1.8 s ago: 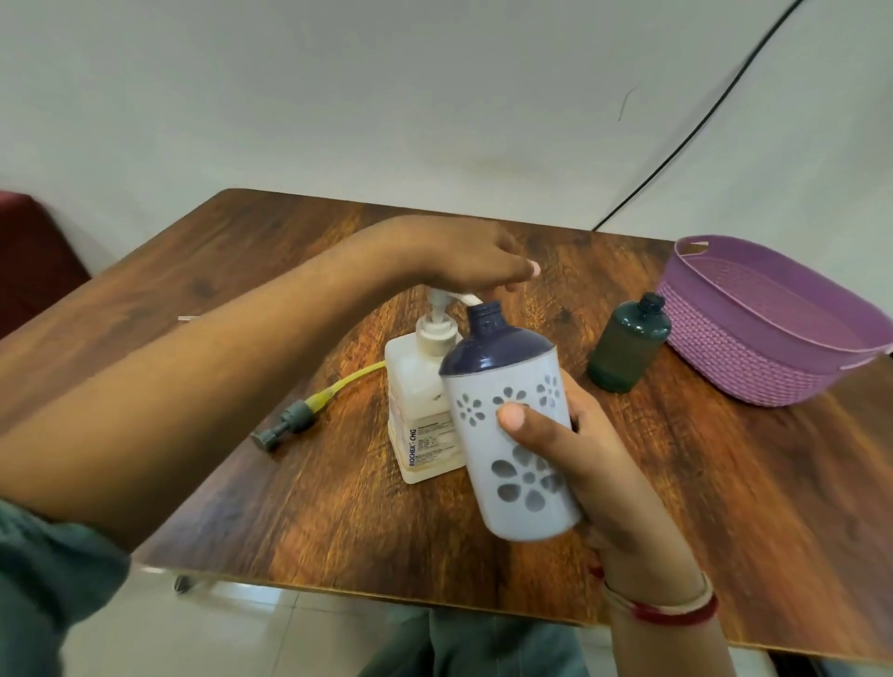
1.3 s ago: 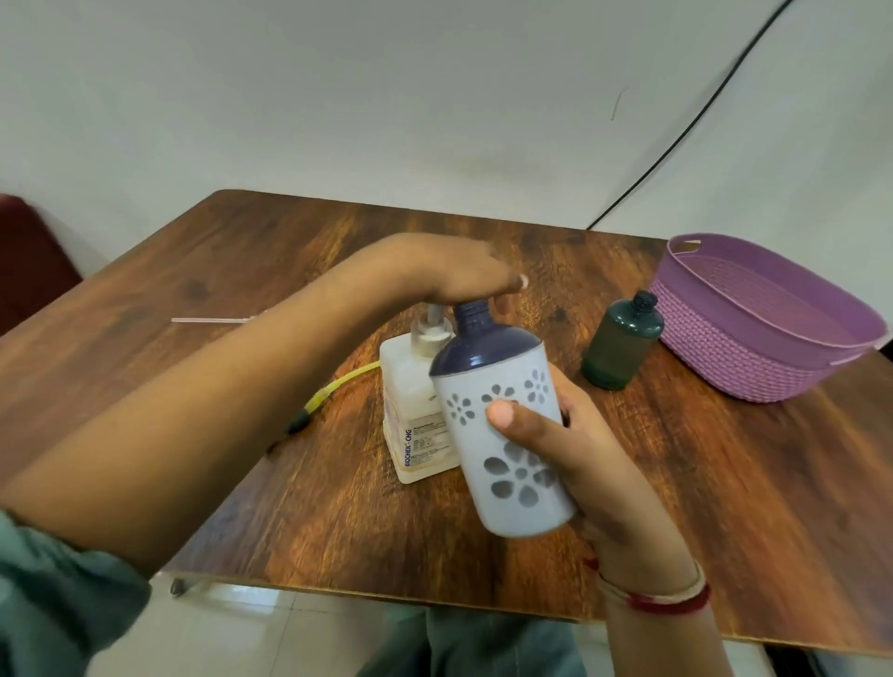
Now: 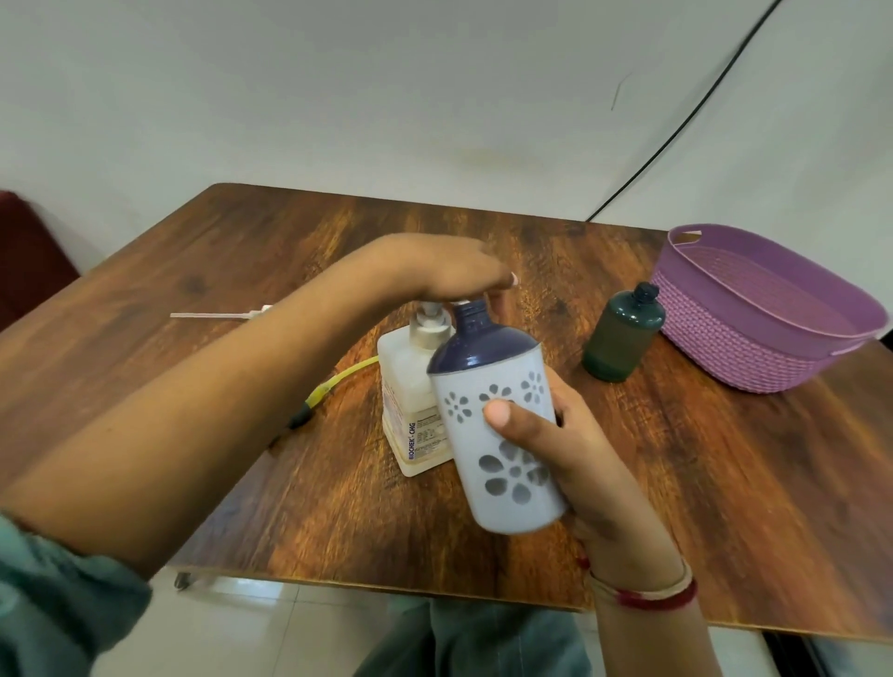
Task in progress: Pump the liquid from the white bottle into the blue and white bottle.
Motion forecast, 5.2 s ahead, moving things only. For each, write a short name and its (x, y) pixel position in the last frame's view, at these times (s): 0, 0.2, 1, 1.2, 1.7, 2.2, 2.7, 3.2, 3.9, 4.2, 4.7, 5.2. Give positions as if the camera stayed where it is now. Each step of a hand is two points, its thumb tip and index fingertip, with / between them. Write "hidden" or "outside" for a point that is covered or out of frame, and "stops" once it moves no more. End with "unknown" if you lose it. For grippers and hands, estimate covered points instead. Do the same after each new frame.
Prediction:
left hand: (521, 278)/(504, 322) (521, 257)/(504, 289) (525, 253)/(513, 291) (506, 274)/(500, 315) (515, 266)/(506, 305) (520, 262)/(511, 301) (505, 261)/(502, 301) (507, 282)/(503, 318) (516, 276)/(514, 313) (521, 255)/(509, 294) (507, 267)/(506, 304) (499, 277)/(494, 309)
right hand: (483, 419)/(466, 366) (492, 410)/(475, 360) (485, 400)/(473, 350) (479, 412)/(464, 361) (475, 409)/(461, 363) (495, 407)/(482, 360) (487, 414)/(471, 362) (481, 416)/(466, 364) (486, 413)/(471, 359) (490, 407)/(474, 356) (481, 412)/(466, 363) (484, 418)/(468, 367)

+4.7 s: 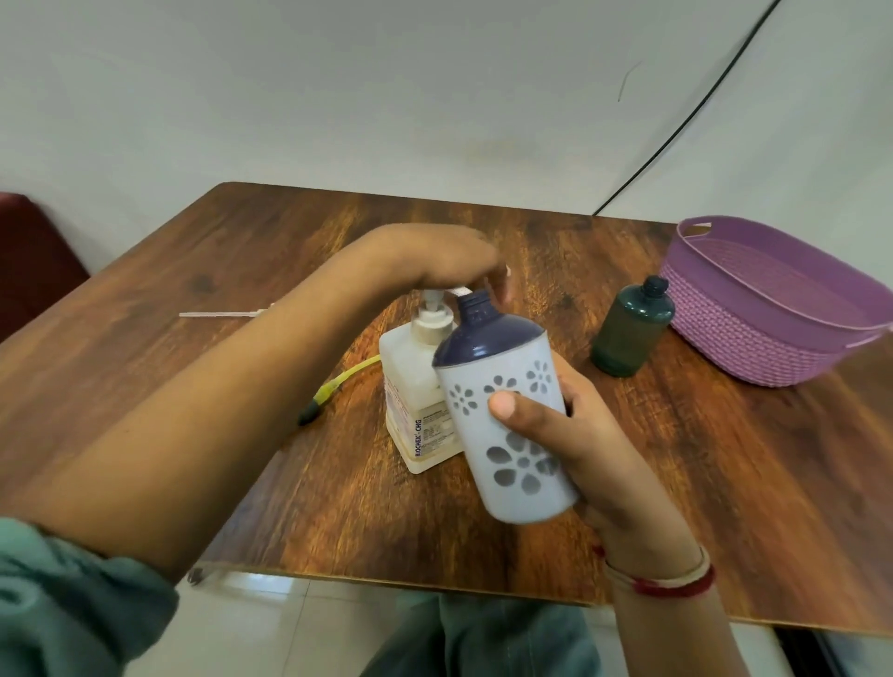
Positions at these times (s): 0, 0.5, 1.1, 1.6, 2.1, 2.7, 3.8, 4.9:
left hand: (514, 262)/(513, 299) (506, 272)/(501, 304) (518, 244)/(509, 284) (524, 251)/(505, 312) (523, 255)/(499, 305) (517, 262)/(505, 310) (526, 254)/(520, 285) (523, 266)/(507, 300)

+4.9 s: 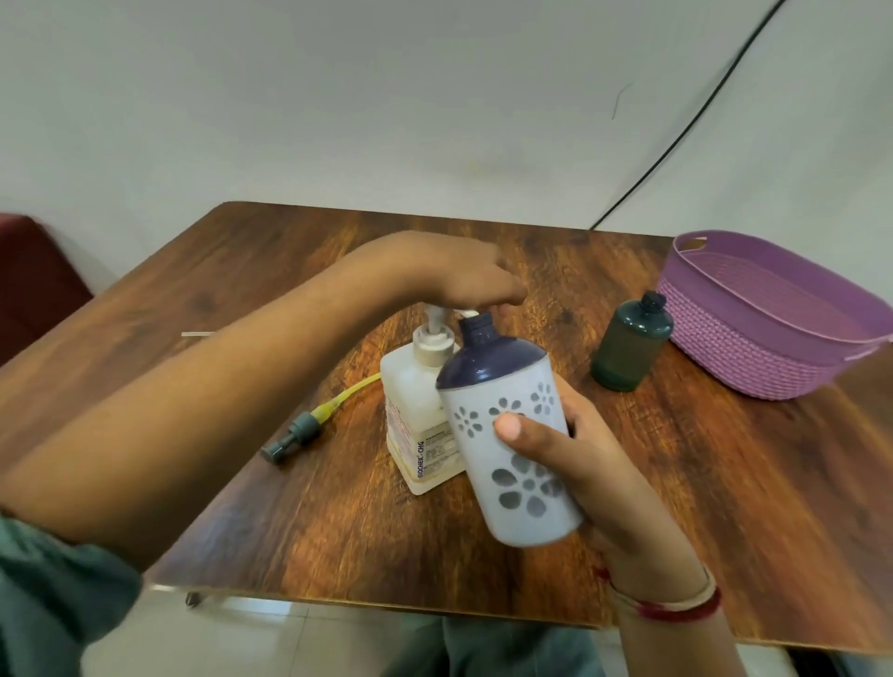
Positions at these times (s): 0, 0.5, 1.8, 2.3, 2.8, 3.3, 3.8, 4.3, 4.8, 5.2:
left hand: (521, 286)/(506, 320) (522, 278)/(509, 325) (514, 281)/(509, 329) (529, 274)/(509, 318) (524, 278)/(511, 327) (519, 275)/(495, 325) (528, 264)/(500, 293) (529, 280)/(508, 310) (515, 281)/(500, 321) (517, 285)/(505, 331)

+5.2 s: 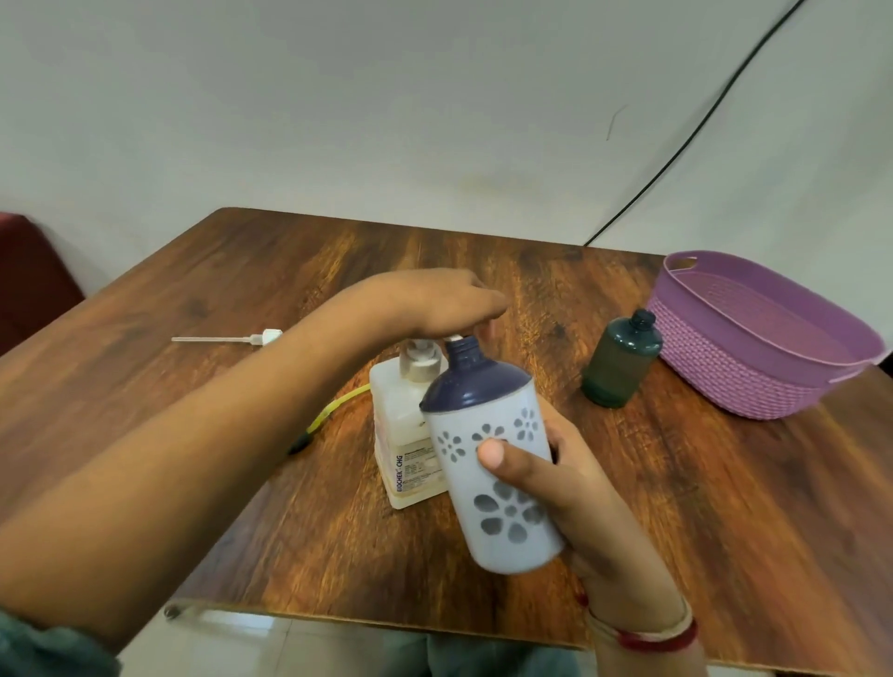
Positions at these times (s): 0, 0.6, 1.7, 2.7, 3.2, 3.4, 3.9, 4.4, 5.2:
left hand: (507, 299)/(494, 344) (512, 296)/(486, 327) (513, 294)/(486, 323) (498, 299)/(493, 341) (500, 291)/(480, 315) (496, 309)/(482, 340) (493, 300)/(480, 331) (510, 286)/(486, 308) (524, 261)/(506, 291)

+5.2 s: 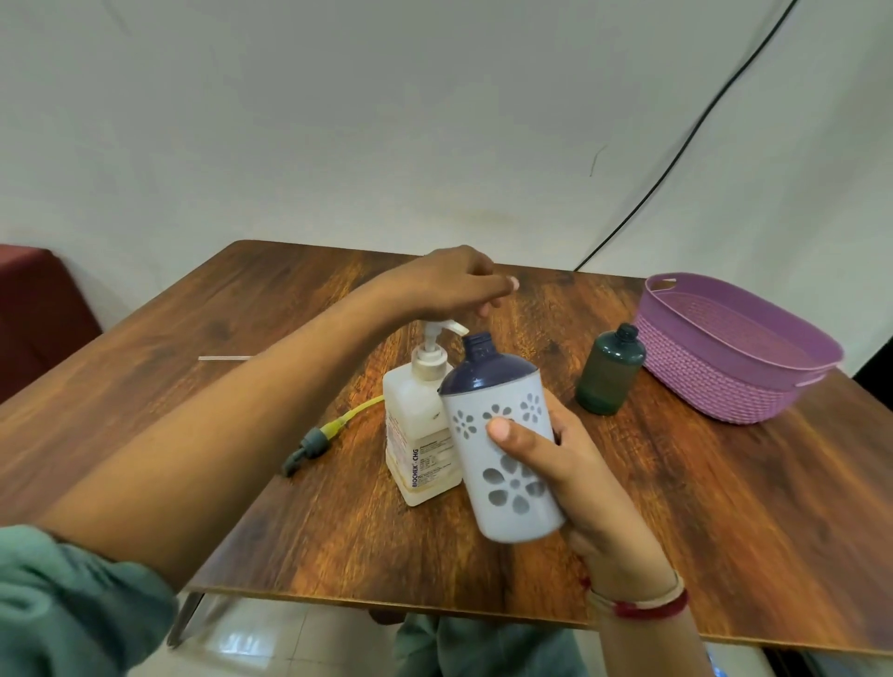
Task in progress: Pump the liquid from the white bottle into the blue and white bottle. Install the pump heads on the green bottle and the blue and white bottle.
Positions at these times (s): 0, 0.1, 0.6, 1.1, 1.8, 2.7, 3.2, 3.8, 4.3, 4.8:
blue and white flower-patterned bottle: (501, 440) (500, 439) (505, 459) (502, 478) (507, 441) (473, 422) (447, 422) (434, 420) stops
white pump bottle: (419, 429) (419, 429) (419, 429) (426, 425) (472, 350) (479, 339) stops
green pump head with yellow tube: (325, 434) (325, 434) (325, 434) (325, 434) (325, 434) (339, 423) (347, 418) (327, 410) (313, 384) (323, 399)
left hand: (519, 279)/(504, 305) (523, 262)/(508, 302) (386, 271)/(410, 284) (452, 450)/(414, 375) (492, 371)/(456, 326) (424, 367)/(410, 336) (355, 425)/(343, 414) (337, 408)/(328, 418) (324, 333)/(352, 342) (316, 339)/(343, 349)
right hand: (490, 437)/(476, 392) (487, 436)/(474, 391) (490, 462)/(488, 408) (475, 494)/(501, 422) (471, 459)/(519, 396) (428, 445)/(482, 378) (407, 444)/(454, 381) (416, 484)/(464, 396) (401, 476)/(460, 381) (423, 426)/(442, 390)

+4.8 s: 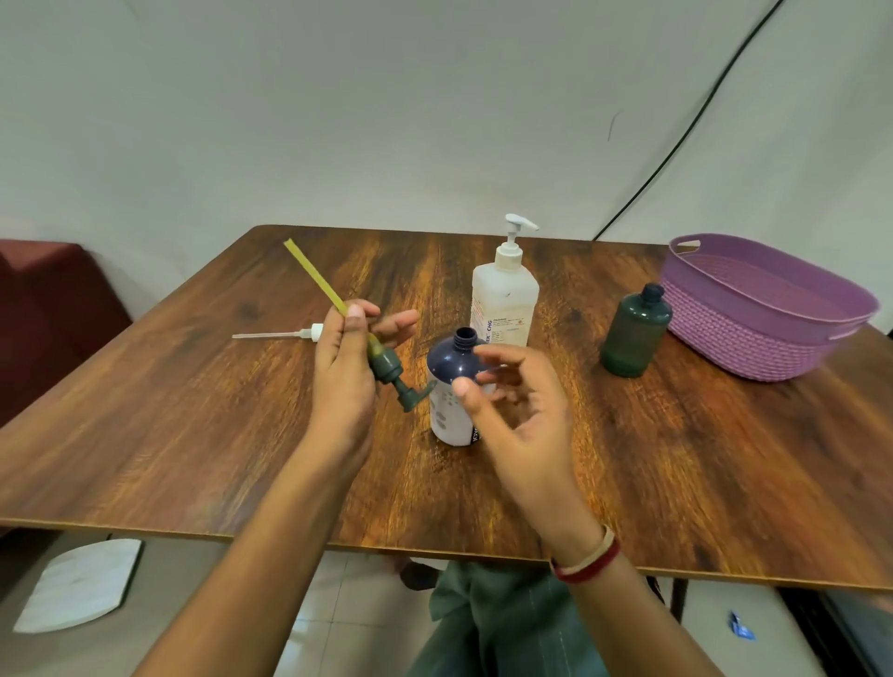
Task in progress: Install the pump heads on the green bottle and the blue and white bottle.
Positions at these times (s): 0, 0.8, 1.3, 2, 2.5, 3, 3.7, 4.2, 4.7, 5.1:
green pump head with yellow tube: (373, 348) (464, 347) (561, 370) (738, 352) (749, 335) (695, 309) (570, 327) (569, 327) (565, 336) (565, 336)
dark green bottle: (636, 332) (636, 332) (636, 332) (639, 328) (620, 341) (556, 381) stops
left hand: (352, 304)/(379, 312) (444, 310)/(444, 307) (551, 340)/(554, 320) (683, 340)/(604, 293) (656, 356)/(614, 315) (584, 407)/(557, 360) (593, 403)/(549, 358) (592, 404)/(549, 356) (588, 395)/(562, 346) (589, 407)/(549, 359)
right hand: (461, 380)/(476, 347) (487, 396)/(469, 388) (559, 374)/(519, 355) (732, 357)/(731, 357) (741, 343)/(768, 330) (694, 306)/(718, 288) (547, 350)/(559, 324) (547, 337)/(561, 292) (520, 359)/(553, 313) (586, 347)/(608, 307)

